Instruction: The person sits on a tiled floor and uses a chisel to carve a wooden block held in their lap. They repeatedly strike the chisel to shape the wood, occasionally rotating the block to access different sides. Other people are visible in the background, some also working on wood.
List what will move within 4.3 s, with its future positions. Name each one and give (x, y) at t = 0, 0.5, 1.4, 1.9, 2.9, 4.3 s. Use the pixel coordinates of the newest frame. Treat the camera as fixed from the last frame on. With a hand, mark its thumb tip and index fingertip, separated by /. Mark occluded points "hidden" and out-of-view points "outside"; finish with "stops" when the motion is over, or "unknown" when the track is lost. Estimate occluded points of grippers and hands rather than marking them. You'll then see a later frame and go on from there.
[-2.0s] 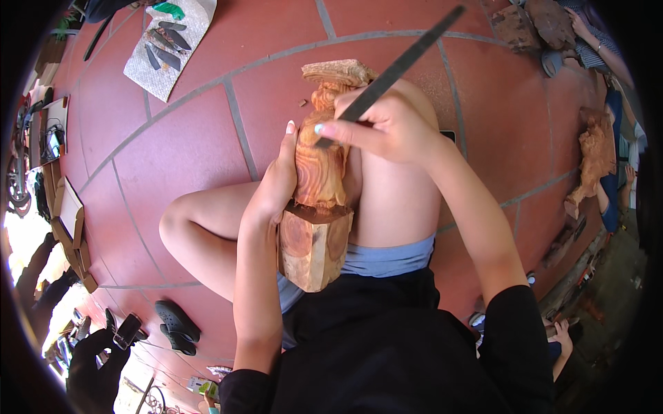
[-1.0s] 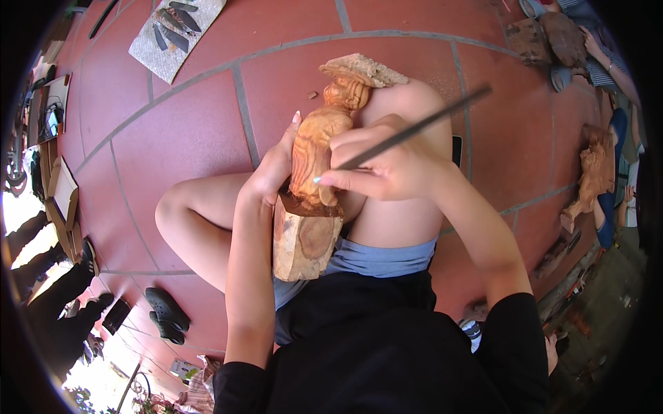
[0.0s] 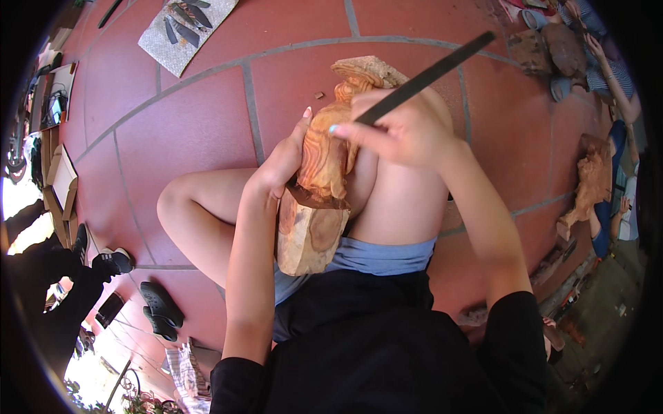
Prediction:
long flat metal chisel: (414, 85) (397, 123) (405, 105) (402, 51) (406, 50) (355, 94)
right hand: (341, 144)/(362, 143) (331, 177)/(346, 168) (334, 164)/(350, 156) (337, 110)/(346, 113) (334, 112)/(345, 109) (315, 158)/(337, 147)

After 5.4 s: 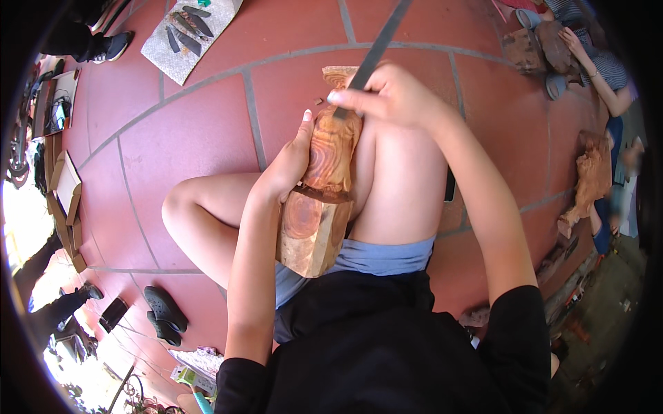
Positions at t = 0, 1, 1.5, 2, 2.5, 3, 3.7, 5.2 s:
carved wooden figurine: (328, 173) (328, 176) (327, 175) (315, 173) (339, 185) (346, 204) (348, 214) (334, 218)
long flat metal chisel: (373, 57) (386, 64) (397, 51) (456, 87) (472, 174) (474, 119) (466, 119) (419, 117)
left hand: (308, 111)/(333, 129) (304, 117)/(332, 134) (305, 118)/(330, 138) (297, 148)/(320, 141) (302, 158)/(345, 144) (310, 158)/(351, 152) (321, 174)/(354, 167) (298, 171)/(337, 170)
right hand: (336, 98)/(349, 107) (343, 120)/(352, 116) (349, 95)/(361, 101) (410, 68)/(401, 89) (404, 207)/(388, 195) (361, 250)/(373, 231) (349, 240)/(359, 229) (345, 256)/(368, 237)

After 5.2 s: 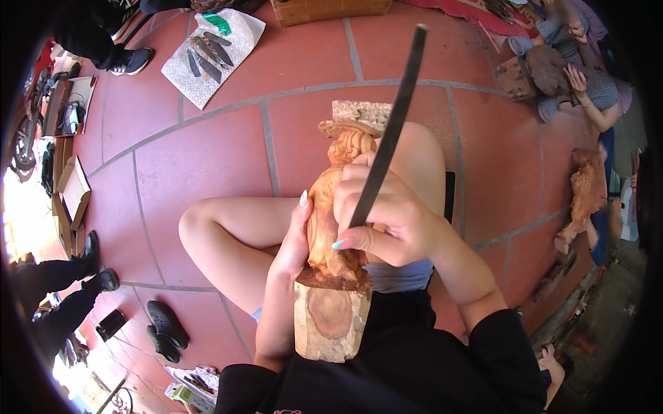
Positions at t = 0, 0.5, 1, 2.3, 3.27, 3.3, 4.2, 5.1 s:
long flat metal chisel: (388, 143) (409, 125) (416, 130) (400, 111) (390, 107) (393, 112) (386, 105) (391, 118)
left hand: (301, 190)/(334, 192) (292, 193)/(333, 192) (288, 189)/(337, 195) (291, 190)/(331, 194) (287, 186)/(329, 193) (288, 186)/(332, 193) (298, 190)/(334, 193) (286, 191)/(326, 194)
right hand: (333, 247)/(352, 235) (327, 217)/(333, 208) (333, 221)/(346, 215) (330, 193)/(334, 188) (333, 203)/(341, 197) (335, 199)/(339, 192) (333, 187)/(333, 182) (328, 197)/(341, 194)

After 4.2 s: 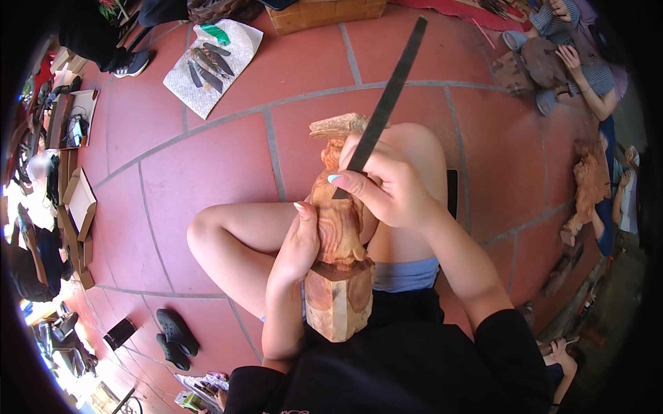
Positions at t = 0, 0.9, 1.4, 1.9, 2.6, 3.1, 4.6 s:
long flat metal chisel: (383, 109) (389, 120) (383, 123) (399, 115) (399, 122) (398, 104) (419, 141)
left hand: (302, 196)/(338, 197) (290, 196)/(330, 198) (289, 196)/(326, 196) (286, 196)/(325, 190) (277, 192)/(326, 190) (296, 201)/(316, 185) (295, 203)/(317, 187)
right hand: (336, 190)/(336, 185) (331, 200)/(343, 197) (333, 209)/(345, 203) (332, 199)/(328, 187) (342, 204)/(346, 198) (335, 192)/(353, 190) (338, 199)/(347, 193)

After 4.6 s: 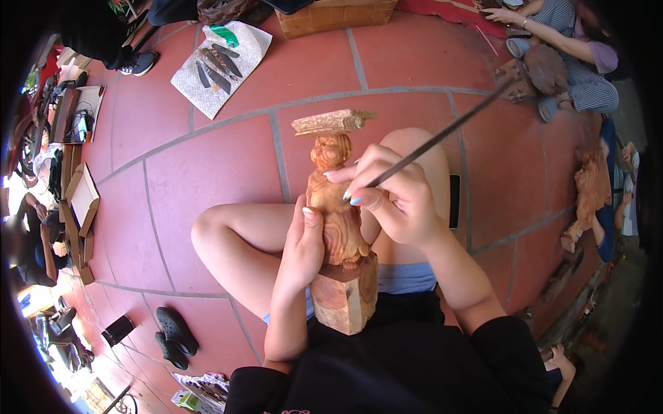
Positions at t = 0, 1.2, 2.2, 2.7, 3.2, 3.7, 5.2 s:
carved wooden figurine: (340, 224) (341, 226) (337, 227) (313, 139) (301, 145) (282, 143) (287, 145)
long flat metal chisel: (427, 145) (419, 126) (448, 144) (457, 167) (342, 137) (302, 125) (305, 121)
left hand: (304, 203)/(324, 188) (314, 210)/(325, 193) (321, 214)/(319, 202) (338, 168)/(293, 137) (312, 172)/(309, 128) (335, 154)/(270, 154) (336, 171)/(296, 161)
right hand: (347, 199)/(356, 195) (348, 190)/(346, 179) (368, 179)/(370, 171) (433, 111)/(411, 100) (311, 112)/(333, 106) (274, 107)/(293, 101) (280, 103)/(297, 98)

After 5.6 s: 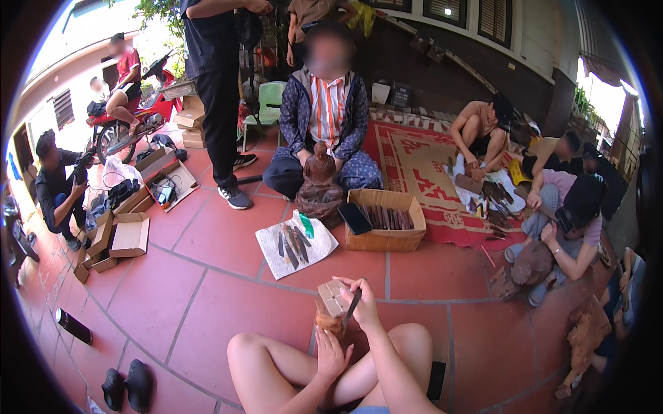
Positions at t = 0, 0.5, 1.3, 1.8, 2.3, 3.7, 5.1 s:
carved wooden figurine: (331, 315) (332, 315) (332, 315) (332, 316) (332, 316) (334, 317) (352, 296)
long flat metal chisel: (352, 306) (353, 307) (354, 307) (355, 308) (354, 307) (355, 308) (409, 290)
right hand: (342, 289)/(352, 290) (343, 290)/(352, 291) (343, 291)/(353, 291) (343, 291)/(353, 292) (343, 292)/(353, 292) (344, 291)/(354, 291) (413, 279)/(393, 280)

